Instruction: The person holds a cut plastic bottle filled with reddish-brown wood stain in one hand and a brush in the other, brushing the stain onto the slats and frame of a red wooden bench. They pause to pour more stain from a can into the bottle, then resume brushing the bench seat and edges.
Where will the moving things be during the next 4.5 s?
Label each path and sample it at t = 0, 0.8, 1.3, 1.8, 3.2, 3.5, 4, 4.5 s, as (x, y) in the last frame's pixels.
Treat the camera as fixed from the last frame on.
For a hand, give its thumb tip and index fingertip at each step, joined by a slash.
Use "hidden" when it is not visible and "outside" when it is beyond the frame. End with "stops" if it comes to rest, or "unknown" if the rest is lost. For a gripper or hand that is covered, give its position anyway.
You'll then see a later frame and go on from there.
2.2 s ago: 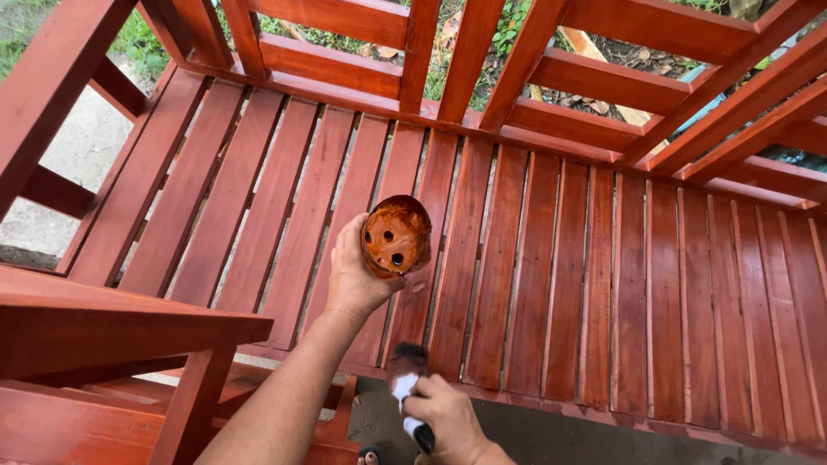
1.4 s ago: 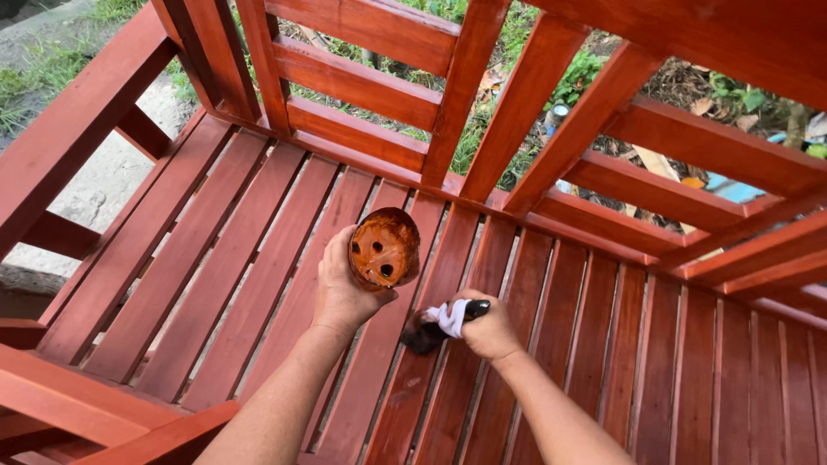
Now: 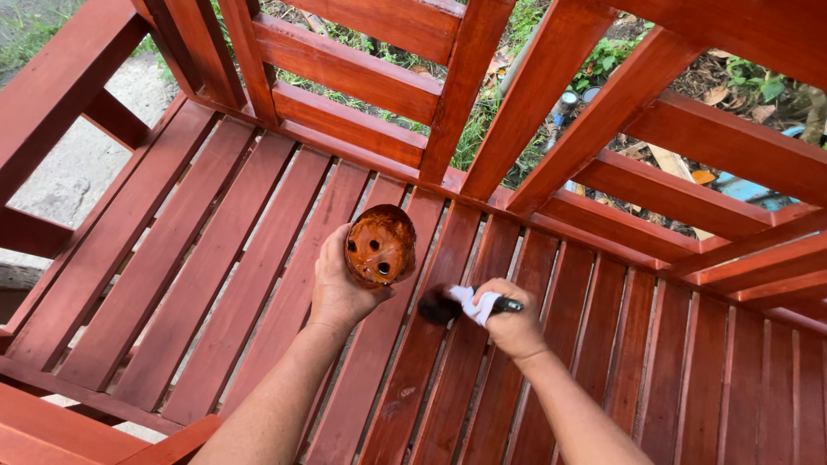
cut plastic bottle coated in brown stain: (380, 245) (370, 270) (376, 278) (385, 320) (351, 390) (352, 391) (337, 399) (326, 407)
black-handled paintbrush wrapped in white cloth: (472, 304) (457, 253) (478, 257) (451, 348) outside outside outside outside
left hand: (396, 292)/(348, 226) (388, 309)/(339, 253) (393, 314)/(349, 259) (395, 365)/(357, 299) (366, 437)/(317, 366) (363, 444)/(319, 368) (354, 450)/(310, 376) (339, 459)/(296, 385)
right hand: (475, 306)/(475, 302) (464, 262)/(456, 263) (480, 253)/(485, 255) (451, 344)/(455, 344) outside outside outside outside

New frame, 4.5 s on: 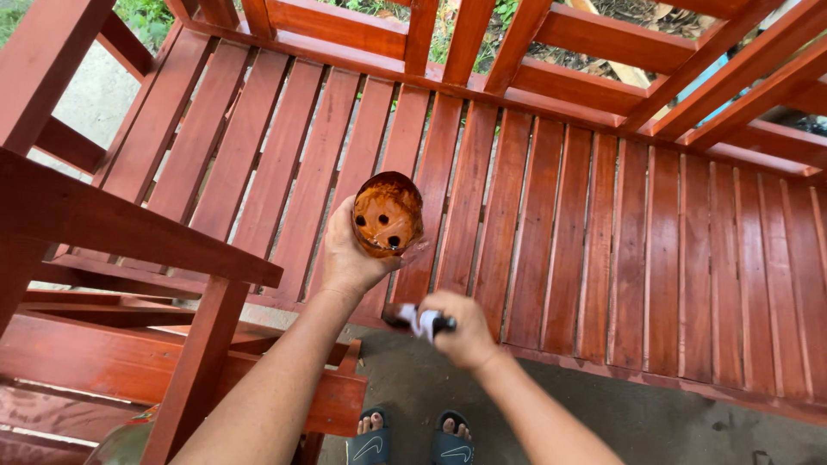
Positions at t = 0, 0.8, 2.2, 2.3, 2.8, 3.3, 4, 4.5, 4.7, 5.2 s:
cut plastic bottle coated in brown stain: (386, 214) (395, 223) (475, 260) (488, 260) (568, 314) (566, 364) (512, 362) (471, 334) (465, 314) (519, 315)
black-handled paintbrush wrapped in white cloth: (419, 320) (416, 352) (492, 386) (510, 385) (646, 419) (646, 415) (525, 397) (576, 408) (540, 398) (664, 412)
left hand: (404, 259)/(358, 197) (410, 269)/(364, 205) (483, 304)/(449, 235) (494, 307)/(460, 238) (565, 354)/(545, 285) (554, 390)/(552, 324) (491, 392)/(507, 332) (451, 348)/(458, 298) (445, 339)/(445, 280) (506, 345)/(503, 277)
right hand: (425, 325)/(422, 322) (425, 364)/(420, 361) (499, 394)/(494, 394) (519, 391)/(514, 389) (650, 421)/(654, 423) (649, 415)/(656, 412) (526, 392)/(519, 388) (565, 416)/(576, 414) (550, 412)/(547, 406) (663, 417)/(665, 410)

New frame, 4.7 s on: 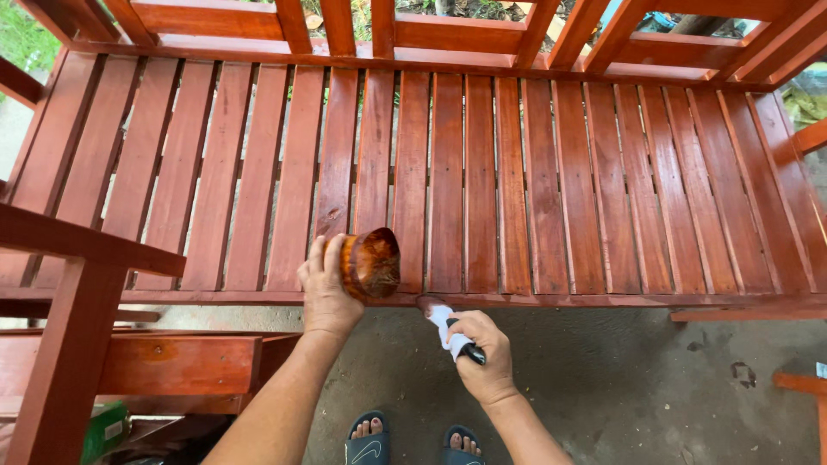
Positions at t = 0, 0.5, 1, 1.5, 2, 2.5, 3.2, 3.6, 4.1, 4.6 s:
cut plastic bottle coated in brown stain: (371, 265) (418, 254) (411, 230) (508, 239) (594, 238) (594, 243) (600, 240) (561, 229) (613, 237) (705, 244)
black-handled paintbrush wrapped in white cloth: (448, 328) (574, 321) (436, 325) (590, 320) (709, 318) (653, 325) (685, 320) (554, 319) (686, 313) (820, 309)
left hand: (358, 294)/(340, 234) (414, 287)/(391, 219) (407, 258)/(386, 196) (495, 271)/(484, 203) (582, 268)/(572, 205) (585, 277)/(572, 211) (587, 267)/(579, 204) (552, 259)/(541, 193) (601, 268)/(593, 206) (700, 275)/(685, 215)
right hand: (461, 340)/(455, 334) (575, 326)/(574, 318) (446, 343)/(438, 333) (600, 328)/(596, 323) (718, 321)/(719, 319) (649, 326)/(656, 324) (687, 319)/(692, 318) (553, 321)/(555, 318) (691, 314)/(697, 312) (818, 307)/outside

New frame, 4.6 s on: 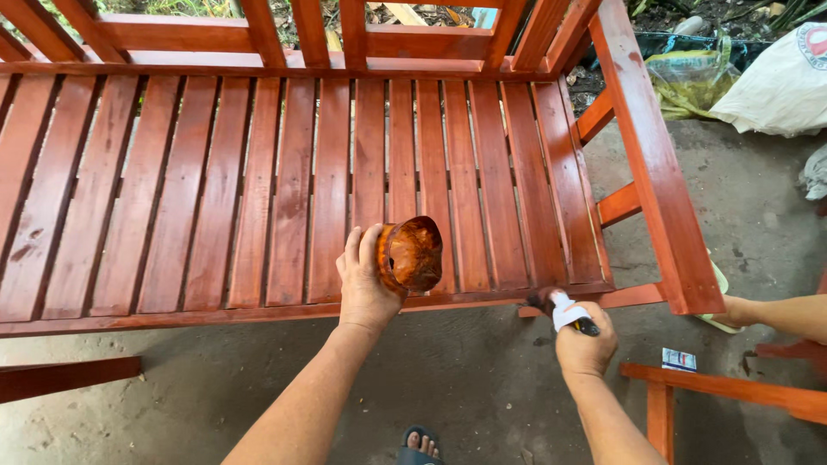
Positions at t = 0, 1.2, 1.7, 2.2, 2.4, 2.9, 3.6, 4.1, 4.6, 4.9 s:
cut plastic bottle coated in brown stain: (410, 254) (302, 258) (280, 265) (328, 257) (337, 257) (372, 259) (375, 260) (354, 256) (332, 252) (336, 247)
black-handled paintbrush wrapped in white cloth: (566, 311) (411, 317) (361, 323) (442, 323) (370, 331) (475, 322) (602, 301) (446, 299) (477, 273) (474, 295)
left hand: (413, 286)/(379, 225) (315, 290)/(262, 230) (293, 297)/(234, 238) (336, 289)/(288, 229) (344, 290)/(298, 229) (377, 294)/(338, 230) (384, 291)/(340, 233) (362, 285)/(315, 227) (341, 283)/(292, 227) (349, 281)/(296, 223)
right hand: (566, 309)/(571, 311) (407, 314)/(407, 312) (367, 325)/(365, 322) (446, 341)/(438, 330) (382, 347)/(370, 341) (485, 332)/(478, 330) (598, 294)/(599, 293) (449, 302)/(446, 299) (476, 282)/(476, 275) (484, 296)/(473, 292)

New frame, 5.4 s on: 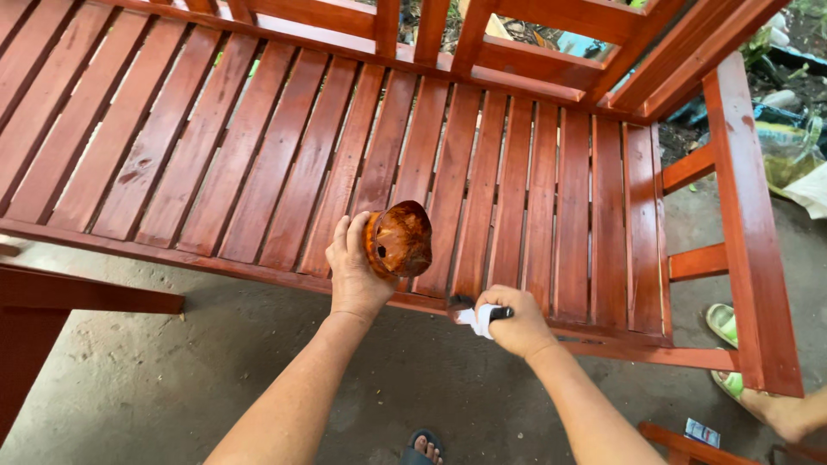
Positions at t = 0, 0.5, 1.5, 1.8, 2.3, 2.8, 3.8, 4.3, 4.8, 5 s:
cut plastic bottle coated in brown stain: (398, 240) (349, 234) (229, 222) (199, 214) (153, 202) (97, 196) (63, 180) (74, 163) (89, 129) (90, 130)
black-handled paintbrush wrapped in white cloth: (478, 315) (439, 299) (349, 266) (320, 254) (253, 260) (206, 258) (149, 256) (217, 189) (198, 144) (163, 196)
left hand: (403, 273)/(365, 213) (358, 267)/(310, 209) (251, 252)/(175, 201) (220, 242)/(142, 193) (179, 232)/(89, 181) (130, 225)/(30, 178) (105, 210)/outside (104, 194)/(6, 146) (125, 159)/(26, 116) (123, 164)/(25, 117)
right hand: (486, 316)/(478, 312) (443, 299)/(435, 294) (349, 265)/(348, 261) (322, 257)/(320, 253) (259, 258)/(257, 255) (207, 259)/(204, 256) (155, 261)/(150, 256) (223, 189)/(218, 177) (205, 147)/(197, 142) (173, 205)/(163, 201)

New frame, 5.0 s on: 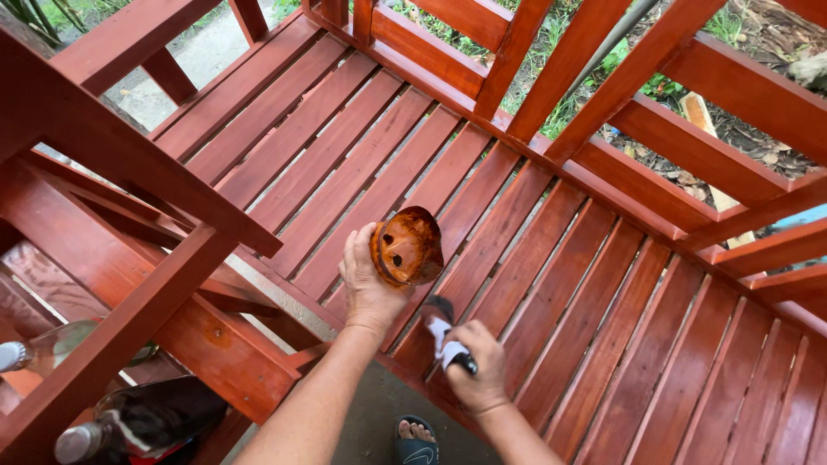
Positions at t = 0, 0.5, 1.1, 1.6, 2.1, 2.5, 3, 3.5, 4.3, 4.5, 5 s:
cut plastic bottle coated in brown stain: (407, 247) (360, 259) (348, 279) (307, 265) hidden hidden hidden outside outside outside outside
black-handled paintbrush wrapped in white cloth: (447, 338) (378, 356) (492, 283) (296, 287) hidden hidden hidden hidden hidden hidden hidden
left hand: (414, 281)/(369, 225) (375, 288)/(314, 237) (364, 308)/(297, 251) (373, 337)/(254, 228) unknown
right hand: (453, 352)/(448, 345) (385, 371)/(374, 368) (499, 300)/(489, 280) (302, 273)/(289, 208) unknown

